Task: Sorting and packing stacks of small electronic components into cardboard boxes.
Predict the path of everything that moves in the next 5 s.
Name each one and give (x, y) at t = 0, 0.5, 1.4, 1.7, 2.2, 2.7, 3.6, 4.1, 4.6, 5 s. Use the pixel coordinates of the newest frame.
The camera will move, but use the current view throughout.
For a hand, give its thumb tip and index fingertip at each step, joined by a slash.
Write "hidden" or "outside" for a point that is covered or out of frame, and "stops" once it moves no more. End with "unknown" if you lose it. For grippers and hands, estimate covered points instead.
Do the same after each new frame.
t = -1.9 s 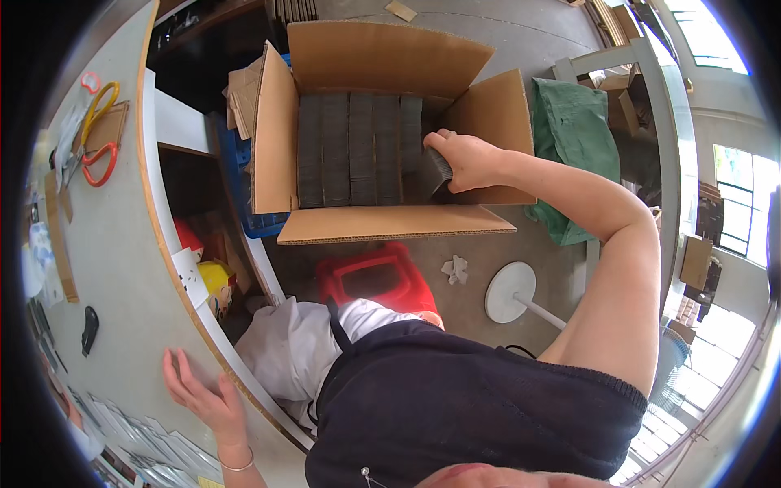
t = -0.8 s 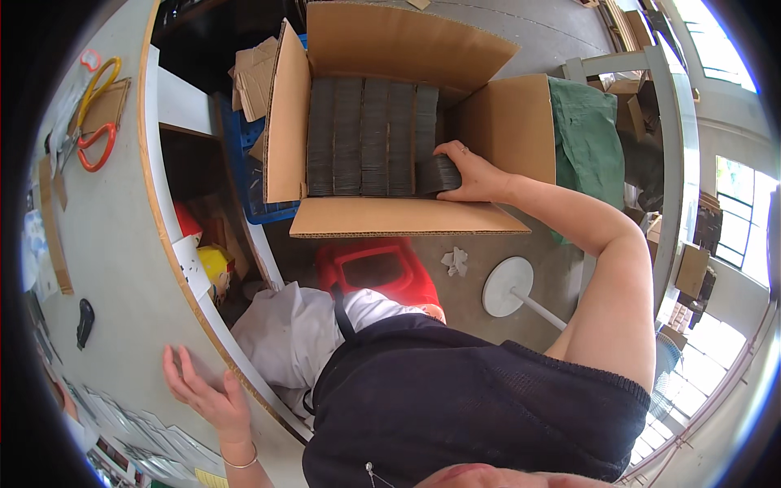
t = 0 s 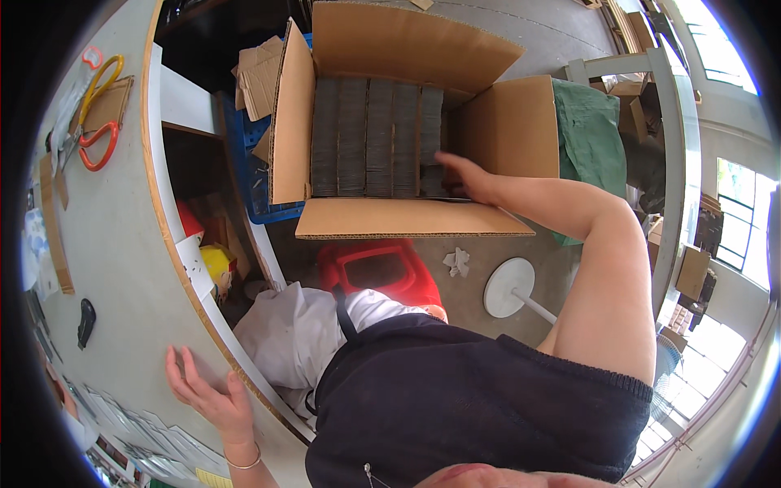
right hand: (436, 153)/(436, 163) (437, 135)/(414, 162) (424, 150)/(413, 168) (419, 152)/(410, 168) (440, 189)/(436, 205) (440, 195)/(431, 205) (417, 206)/(432, 200) (416, 200)/(418, 201) (421, 196)/(419, 195) (419, 175)/(412, 181)

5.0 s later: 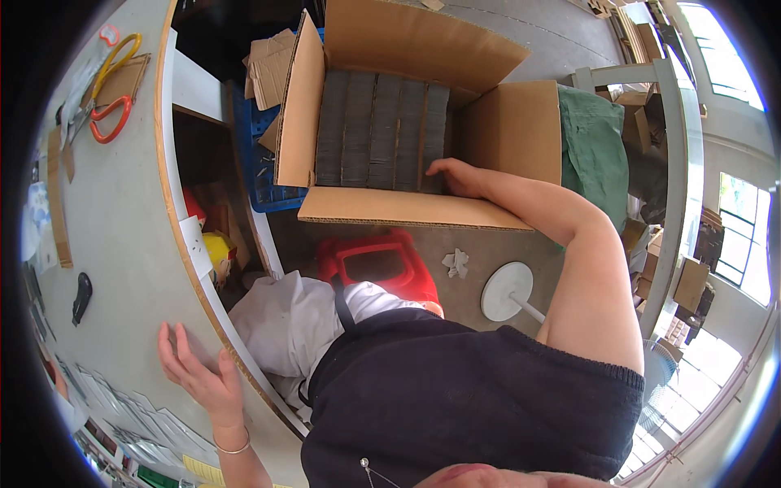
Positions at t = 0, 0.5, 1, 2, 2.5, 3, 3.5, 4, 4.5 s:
right hand: (424, 171)/(417, 177) (444, 84)/(426, 96) (438, 86)/(439, 89) (437, 120)/(411, 128) (428, 124)/(400, 126) (426, 123)/(397, 129) (370, 122)/(355, 135) (303, 15)/(290, 5) (166, 321)/(159, 333)

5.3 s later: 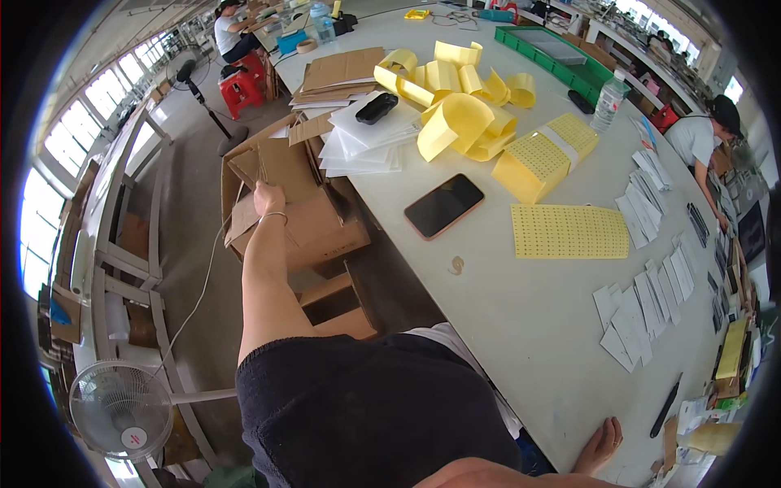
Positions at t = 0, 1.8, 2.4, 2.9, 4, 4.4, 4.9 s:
brown cardboard divider sheet: (283, 170) outside outside outside hidden hidden hidden
left hand: (278, 184)/(265, 185) (571, 471)/(581, 472) (568, 465)/(579, 469) (571, 458)/(580, 466) (588, 442)/(599, 450) (586, 447)/(597, 452) unknown
right hand: (602, 433)/(610, 422) outside outside outside outside outside outside

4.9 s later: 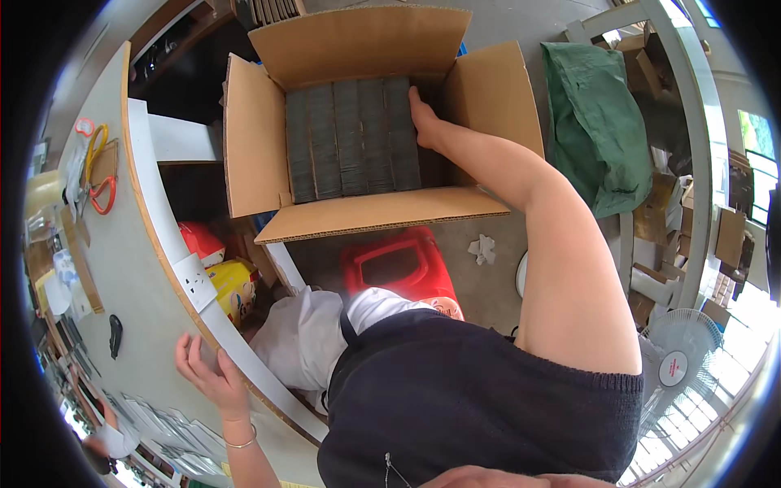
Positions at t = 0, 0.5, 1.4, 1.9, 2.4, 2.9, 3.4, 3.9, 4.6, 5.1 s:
bunch of white-backed black component cards: (210, 439) (210, 439) (210, 439) (210, 439) (210, 439) (210, 439) (210, 439) (224, 436) (223, 442) (229, 442)
right hand: (412, 82)/(396, 101) (411, 86)/(400, 109) (420, 196)/(420, 188) (421, 192)/(421, 184) (420, 173)/(419, 153) (391, 67)/(384, 54) (202, 383)/(196, 399) (224, 410)/(210, 422) (213, 408)/(212, 419) (218, 411)/(222, 421)

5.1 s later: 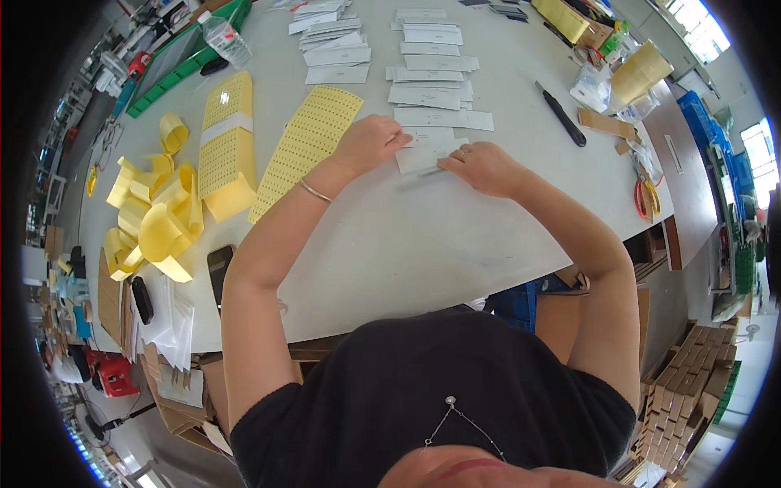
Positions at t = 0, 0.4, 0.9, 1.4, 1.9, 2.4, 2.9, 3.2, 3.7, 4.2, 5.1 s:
bunch of white-backed black component cards: (425, 155) (439, 158) (425, 185) (430, 191) (424, 153) (442, 163) (428, 170) (429, 173) (437, 189) (434, 190) (438, 182)
left hand: (410, 146)/(396, 143) (421, 180)/(416, 152) (405, 195)/(404, 178) (403, 195)/(405, 187) (412, 176)/(419, 152) (411, 168)/(403, 152) (418, 178)/(402, 159) (419, 184)/(403, 167) (423, 204)/(413, 188) (425, 204)/(420, 183) (427, 199)/(417, 174)
right hand: (462, 170)/(443, 163) (480, 130)/(471, 119) (454, 132)/(442, 110) (464, 140)/(449, 119) (443, 148)/(427, 136) (470, 133)/(451, 138) (434, 98)/(438, 74) (418, 112)/(425, 73) (435, 175)/(432, 128) (448, 148)/(450, 141) (442, 143)/(432, 131)

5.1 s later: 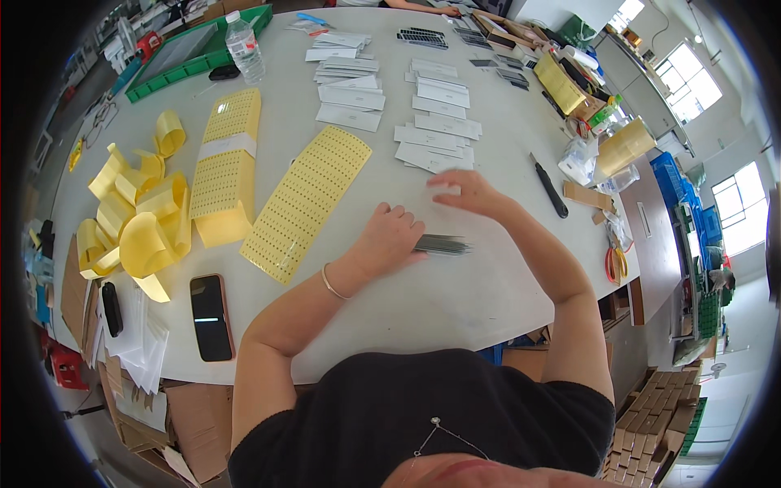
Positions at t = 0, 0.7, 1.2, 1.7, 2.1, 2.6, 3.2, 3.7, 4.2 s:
left hand: (420, 258)/(415, 232) (420, 257)/(418, 227) (421, 258)/(412, 236) (420, 254)/(419, 209) (421, 259)/(418, 225) (416, 268)/(417, 247) (417, 270)/(418, 248) (424, 265)/(442, 230) (415, 270)/(423, 235)
right hand: (440, 205)/(432, 191) (451, 187)/(448, 166) (465, 170)/(457, 158) (444, 189)/(438, 181) (433, 165)/(435, 127) (438, 232)/(433, 185) (438, 181)/(429, 164) (435, 235)/(422, 220) (452, 190)/(447, 177)

